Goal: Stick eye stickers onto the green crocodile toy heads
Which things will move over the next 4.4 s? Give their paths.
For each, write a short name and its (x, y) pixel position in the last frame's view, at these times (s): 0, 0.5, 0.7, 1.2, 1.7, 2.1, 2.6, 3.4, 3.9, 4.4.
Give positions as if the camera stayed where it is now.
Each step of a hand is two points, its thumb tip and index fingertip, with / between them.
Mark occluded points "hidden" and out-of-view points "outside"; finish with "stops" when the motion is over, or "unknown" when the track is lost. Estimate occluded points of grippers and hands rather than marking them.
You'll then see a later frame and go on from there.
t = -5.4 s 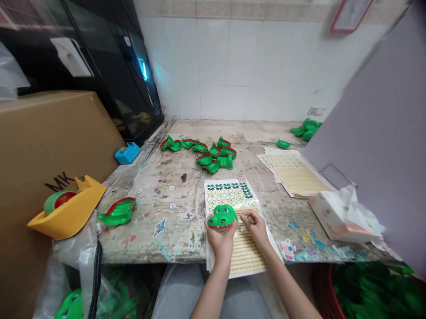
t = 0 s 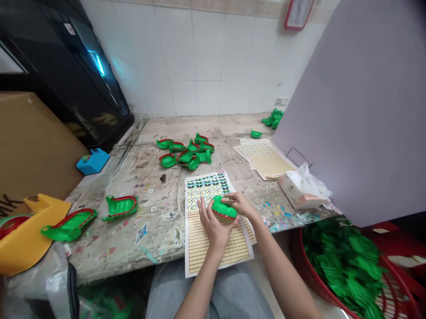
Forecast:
green crocodile toy head: (224, 209) (217, 206) (217, 206) (217, 196) (212, 200) (214, 200) (218, 196) (215, 205) stops
left hand: (235, 213)/(214, 200) (227, 209)/(206, 204) (227, 209)/(207, 204) (227, 201)/(207, 195) (222, 202)/(204, 200) (224, 203)/(206, 200) (228, 198)/(209, 190) (225, 211)/(205, 205) stops
right hand: (220, 200)/(220, 202) (225, 195)/(228, 191) (226, 196)/(229, 188) (222, 181)/(225, 183) (225, 183)/(228, 185) (226, 184)/(230, 186) (225, 184)/(226, 184) (227, 185)/(228, 186) (227, 186)/(228, 186) (222, 188)/(225, 188)

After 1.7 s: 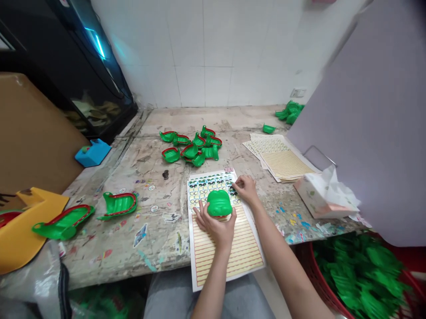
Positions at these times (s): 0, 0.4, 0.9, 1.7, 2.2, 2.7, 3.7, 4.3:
left hand: (230, 208)/(210, 203) (232, 208)/(212, 204) (237, 204)/(216, 194) (233, 217)/(211, 210) stops
right hand: (233, 184)/(236, 186) (235, 185)/(239, 187) (233, 185)/(234, 185) (235, 186)/(236, 188) (236, 187)/(236, 187) (229, 189)/(233, 189) (221, 201)/(229, 201) (220, 200)/(227, 201)

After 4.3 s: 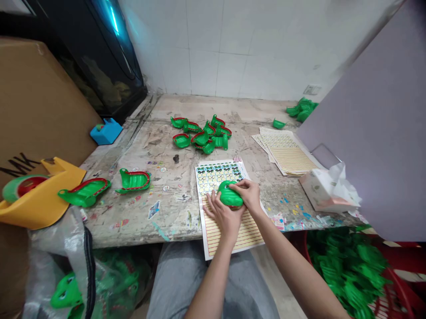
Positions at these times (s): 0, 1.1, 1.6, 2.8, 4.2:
green crocodile toy head: (230, 194) (230, 195) (230, 196) (228, 192) (229, 175)
left hand: (241, 201)/(220, 193) (241, 202)/(220, 193) (242, 202)/(219, 193) (237, 198)/(219, 186) (239, 180)/(219, 175)
right hand: (229, 185)/(235, 187) (230, 186)/(234, 188) (223, 185)/(227, 186) (244, 174)/(247, 176) (243, 177)/(249, 178)

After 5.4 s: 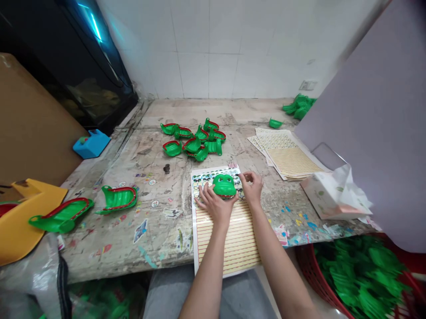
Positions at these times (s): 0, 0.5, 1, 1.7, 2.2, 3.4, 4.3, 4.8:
right hand: (239, 175)/(242, 177) (231, 178)/(238, 180) (230, 180)/(236, 181) (230, 180)/(235, 180) (229, 177)/(240, 173) (223, 180)/(235, 164) (241, 187)/(243, 188) (242, 184)/(246, 185)

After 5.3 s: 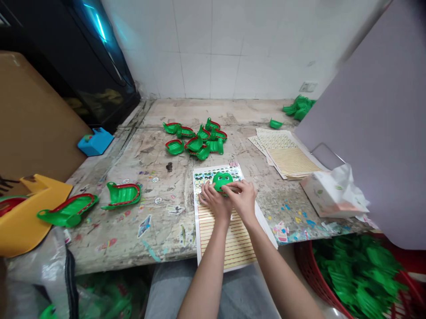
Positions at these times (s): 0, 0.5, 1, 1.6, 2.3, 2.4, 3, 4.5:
left hand: (221, 187)/(215, 185) (221, 188)/(215, 184) (230, 188)/(216, 184) (236, 188)/(215, 183) (236, 188)/(215, 183) (236, 188)/(215, 183) (236, 188)/(210, 180) (232, 188)/(214, 182)
right hand: (224, 184)/(225, 187) (224, 184)/(226, 188) (224, 187)/(244, 177) (246, 183)/(248, 184) (246, 185)/(249, 186) (245, 185)/(248, 186) (245, 185)/(248, 186) (235, 185)/(239, 186)

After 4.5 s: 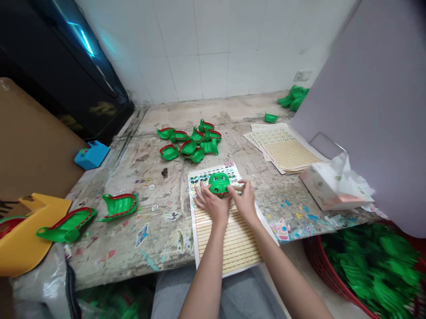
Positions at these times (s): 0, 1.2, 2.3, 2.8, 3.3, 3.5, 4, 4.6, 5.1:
green crocodile toy head: (219, 183) (181, 193) hidden (90, 241) stops
green crocodile toy head: (169, 152) (169, 152) (169, 152) (169, 152) (170, 156) (170, 157) (204, 196) (222, 192) (223, 200)
left hand: (228, 189)/(209, 185) (189, 191)/(171, 192) (174, 151)/(173, 136) (196, 138)/(193, 137) unknown
right hand: (229, 186)/(235, 186) (240, 181)/(240, 189) (226, 188)/(233, 195) (225, 189)/(231, 195) (230, 184)/(232, 190) (230, 185)/(232, 189) (203, 211)/(217, 211) (228, 190)/(239, 204) (224, 197)/(240, 208)

